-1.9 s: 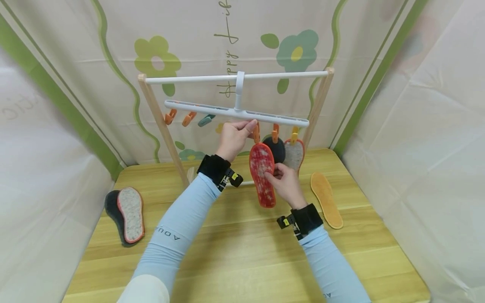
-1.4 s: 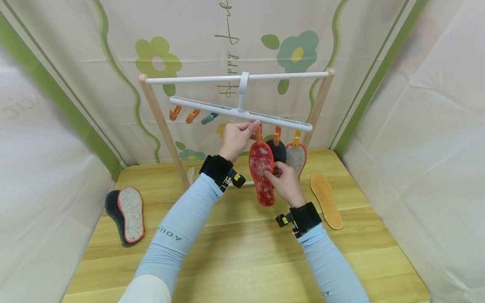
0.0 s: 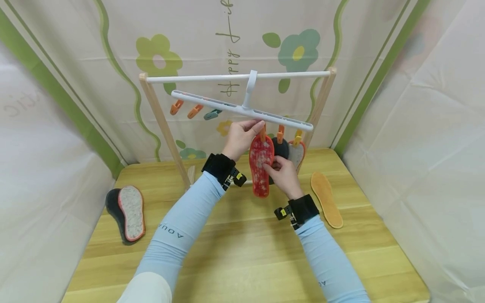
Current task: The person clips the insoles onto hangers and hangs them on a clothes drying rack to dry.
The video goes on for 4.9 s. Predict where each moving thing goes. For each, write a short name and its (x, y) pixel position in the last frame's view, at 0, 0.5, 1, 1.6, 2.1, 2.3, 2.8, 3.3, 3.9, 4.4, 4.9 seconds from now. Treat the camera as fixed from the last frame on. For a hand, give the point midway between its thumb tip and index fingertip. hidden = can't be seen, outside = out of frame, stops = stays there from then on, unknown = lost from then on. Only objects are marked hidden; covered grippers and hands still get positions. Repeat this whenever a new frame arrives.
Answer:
red patterned insole: (261, 164) (260, 159) (260, 156) stops
left hand: (265, 121) (264, 120) (264, 119) (262, 119) (258, 120) (254, 121) (234, 138) (207, 174) (193, 216) (182, 234) (183, 235)
right hand: (264, 164) (265, 166) (270, 172) (282, 173) (296, 176) (301, 181) (320, 196) (329, 203) (329, 204) (330, 194) (329, 186)

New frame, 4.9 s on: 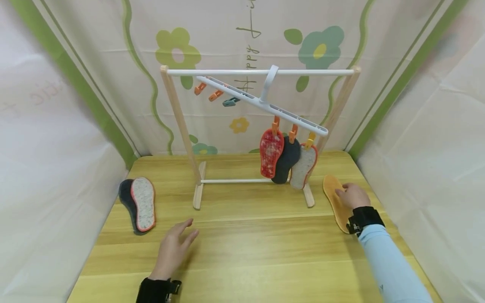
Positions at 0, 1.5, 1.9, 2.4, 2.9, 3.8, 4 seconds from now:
yellow insole: (336, 203) (341, 200) (337, 200) (326, 203) (314, 204) (303, 203) (299, 202)
left hand: (193, 228) (194, 221) (195, 219) (201, 206) (202, 167) (226, 107) (230, 102)
right hand: (342, 189) (351, 198) (344, 195) (330, 200) (315, 202) (299, 198) (297, 197)

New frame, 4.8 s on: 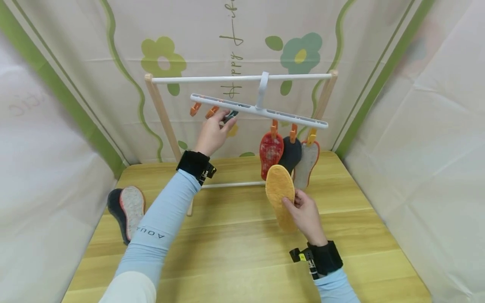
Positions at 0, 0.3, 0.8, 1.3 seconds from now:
yellow insole: (281, 196) (280, 195) (276, 194) (269, 190)
left hand: (234, 114) (241, 116) stops
right hand: (284, 196) (285, 196) (280, 192) (273, 188)

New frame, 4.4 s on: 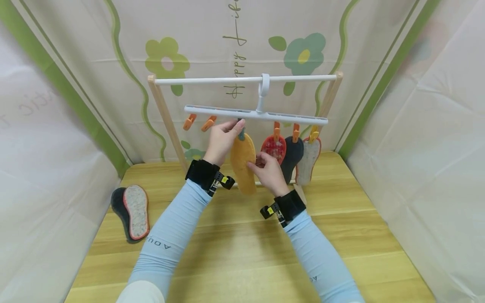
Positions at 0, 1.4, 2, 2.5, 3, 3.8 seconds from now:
yellow insole: (243, 162) (239, 145) (235, 139) stops
left hand: (243, 120) (237, 114) (231, 122) (209, 143) (180, 180) (131, 213)
right hand: (248, 161) (258, 168) (270, 174) (278, 183) (282, 193) (294, 202)

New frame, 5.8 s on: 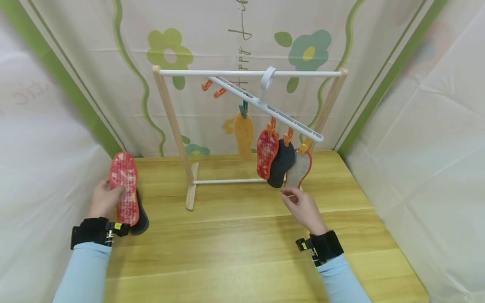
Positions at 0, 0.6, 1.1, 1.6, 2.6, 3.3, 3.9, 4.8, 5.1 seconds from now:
red patterned insole with gray back: (125, 188) (166, 184) (193, 190) (203, 191) (208, 189) (205, 185) (207, 184) (217, 174) (219, 168)
left hand: (118, 181) (158, 181) (187, 187) (198, 188) (204, 187) (202, 182) (203, 180) (212, 167) (215, 163)
right hand: (282, 195) (266, 179) (245, 155) (223, 128) (215, 92) (210, 97) (217, 107) (219, 115) (220, 115)

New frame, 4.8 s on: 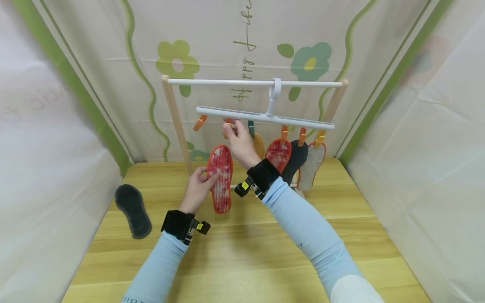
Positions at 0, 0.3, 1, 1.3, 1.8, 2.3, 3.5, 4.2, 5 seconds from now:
red patterned insole with gray back: (221, 178) (223, 173) (225, 169) (226, 167) (227, 165) (226, 163) (227, 154) (229, 149) (229, 145)
left hand: (215, 172) (218, 168) (220, 164) (221, 162) (222, 159) (221, 158) (221, 148) (221, 144) (220, 143)
right hand: (223, 121) (224, 122) (227, 122) (227, 123) (227, 122) (225, 122) (228, 124) (232, 131) (253, 156)

